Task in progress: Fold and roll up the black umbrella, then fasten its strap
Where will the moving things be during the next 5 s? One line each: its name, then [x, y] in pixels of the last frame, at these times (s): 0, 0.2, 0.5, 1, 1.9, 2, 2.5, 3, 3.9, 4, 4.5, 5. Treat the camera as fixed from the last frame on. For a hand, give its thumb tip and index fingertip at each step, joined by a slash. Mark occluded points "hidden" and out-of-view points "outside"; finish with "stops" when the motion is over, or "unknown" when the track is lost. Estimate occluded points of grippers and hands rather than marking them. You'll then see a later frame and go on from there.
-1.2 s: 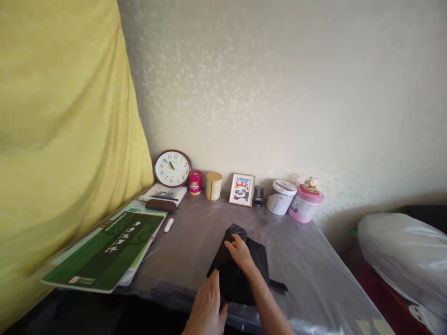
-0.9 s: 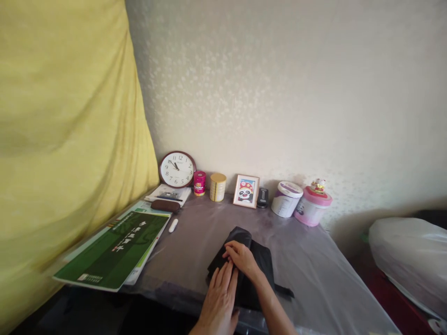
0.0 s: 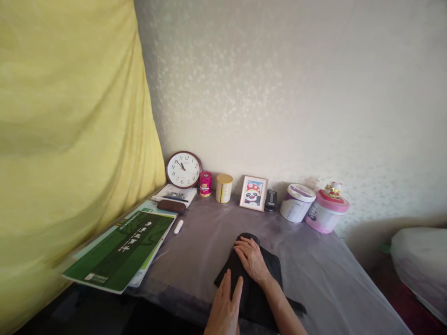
left hand: [228, 326]/[239, 278] [226, 328]/[235, 274] [227, 325]/[235, 273] [227, 320]/[233, 273] [228, 325]/[235, 276] [228, 325]/[234, 278] [228, 320]/[231, 282] [235, 308]/[236, 287] [229, 319]/[238, 275] [229, 320]/[237, 275] [227, 318]/[236, 275] [227, 312]/[233, 271]
right hand: [238, 249]/[232, 250] [241, 239]/[236, 240] [259, 237]/[256, 234] [283, 271]/[278, 273] [245, 243]/[243, 241] [243, 244]/[241, 241] [240, 246]/[242, 242] [235, 248]/[230, 248] [239, 248]/[233, 247] [241, 242]/[235, 241] [239, 248]/[234, 246] [282, 261]/[277, 260]

